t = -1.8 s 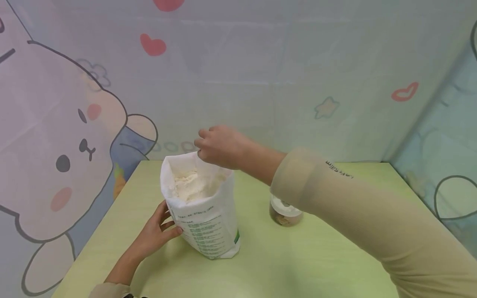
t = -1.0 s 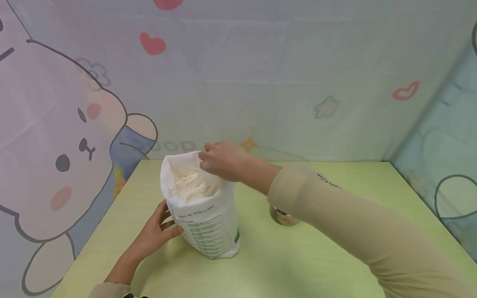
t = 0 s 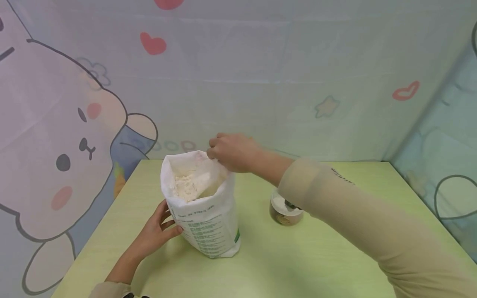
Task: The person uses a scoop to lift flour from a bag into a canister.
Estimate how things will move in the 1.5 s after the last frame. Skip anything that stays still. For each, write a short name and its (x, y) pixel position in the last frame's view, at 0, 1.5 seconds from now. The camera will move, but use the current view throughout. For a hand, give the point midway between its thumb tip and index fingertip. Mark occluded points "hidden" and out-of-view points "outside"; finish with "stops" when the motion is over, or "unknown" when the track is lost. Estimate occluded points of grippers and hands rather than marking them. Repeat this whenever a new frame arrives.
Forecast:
translucent plastic scoop: (209, 177) (221, 157)
right hand: (218, 159) (243, 151)

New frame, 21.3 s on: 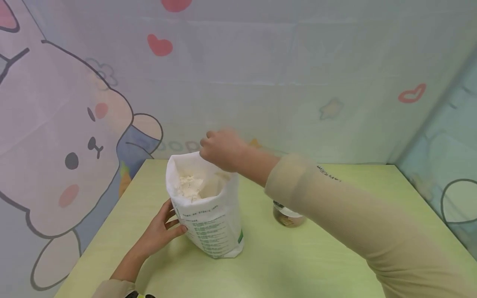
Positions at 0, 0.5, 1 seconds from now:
right hand: (216, 155) (216, 157) (208, 164)

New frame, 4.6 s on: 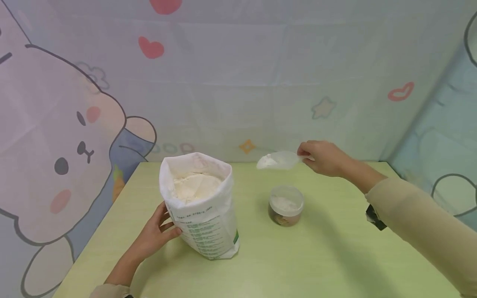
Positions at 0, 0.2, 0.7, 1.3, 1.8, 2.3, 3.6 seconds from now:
translucent plastic scoop: (282, 161) (286, 167) (293, 176) (305, 180) (307, 181) (304, 181) (303, 179)
right hand: (296, 158) (299, 164) (306, 172) (316, 173) (316, 171) (309, 165) (315, 171)

